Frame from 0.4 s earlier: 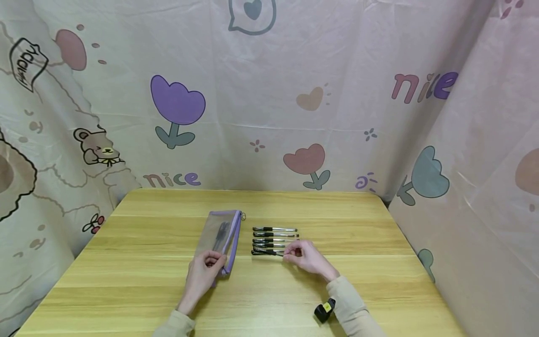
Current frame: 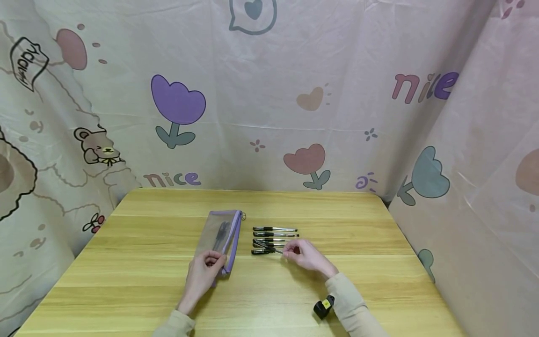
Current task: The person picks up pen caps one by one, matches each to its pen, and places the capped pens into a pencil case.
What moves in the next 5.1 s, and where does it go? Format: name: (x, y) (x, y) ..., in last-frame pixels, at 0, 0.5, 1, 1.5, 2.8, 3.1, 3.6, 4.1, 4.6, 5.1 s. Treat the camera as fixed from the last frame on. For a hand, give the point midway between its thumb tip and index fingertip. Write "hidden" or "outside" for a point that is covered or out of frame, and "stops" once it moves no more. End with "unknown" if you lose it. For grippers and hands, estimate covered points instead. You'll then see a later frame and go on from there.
clear pen with black grip: (276, 250) (277, 245) (271, 244) (262, 244) (233, 242) (227, 241) (225, 241) hidden hidden hidden
right hand: (278, 259) (275, 256) (265, 256) (255, 253) (224, 249) (219, 251) (218, 249) (225, 248) (249, 247) (276, 250)

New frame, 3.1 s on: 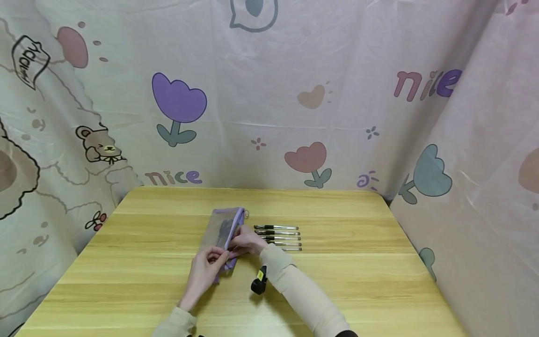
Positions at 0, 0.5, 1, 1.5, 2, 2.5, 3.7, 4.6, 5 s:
right hand: (220, 250) (219, 247) (226, 246) (250, 246) (277, 249) (283, 250) (284, 252) stops

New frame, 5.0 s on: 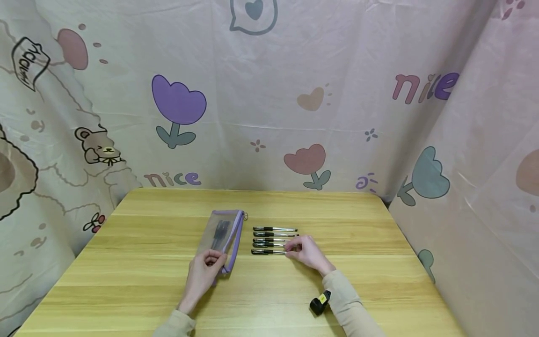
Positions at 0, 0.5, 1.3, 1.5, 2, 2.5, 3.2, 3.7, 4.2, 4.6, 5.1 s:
clear pen with black grip: (275, 252) (275, 253) (275, 249) (275, 247) (275, 241) (274, 237) (269, 239) (257, 242) (241, 239) (233, 242) (227, 241)
right hand: (279, 256) (280, 257) (280, 254) (279, 254) (275, 248) (269, 244) (263, 246) (251, 247) (235, 245) (225, 246) (220, 244)

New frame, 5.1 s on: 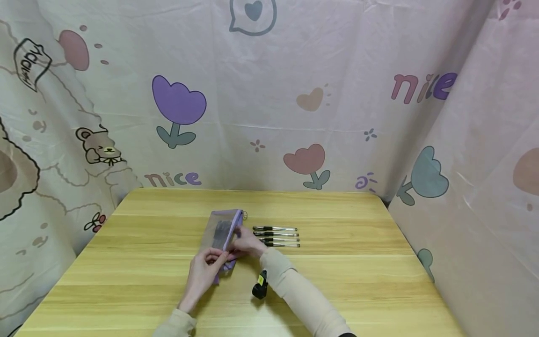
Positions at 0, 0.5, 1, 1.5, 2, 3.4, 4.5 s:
right hand: (220, 243) (223, 241) (229, 241) (259, 247) (279, 247) stops

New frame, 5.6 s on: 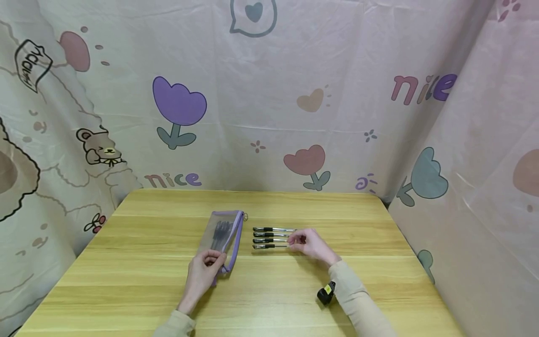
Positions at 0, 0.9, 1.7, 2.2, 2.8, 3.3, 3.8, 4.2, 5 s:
clear pen with black grip: (277, 245) (276, 240) (277, 238) (277, 238) (275, 240) (267, 239) (256, 241) (247, 239) (233, 240)
right hand: (283, 249) (280, 245) (277, 246) (274, 247) (270, 250) (261, 247) (250, 247) (241, 244) (226, 241)

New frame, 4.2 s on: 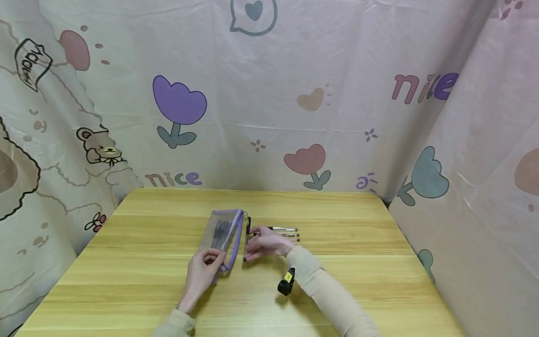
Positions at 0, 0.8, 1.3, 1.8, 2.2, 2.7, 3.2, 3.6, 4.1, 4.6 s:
clear pen with black grip: (247, 239) (233, 240) (228, 239) (228, 238) (228, 238) (227, 238) (226, 238) hidden hidden hidden
right hand: (241, 243) (226, 240) (220, 240) (221, 239) (224, 237) (222, 241) (225, 239) (225, 243) (240, 241) (265, 245)

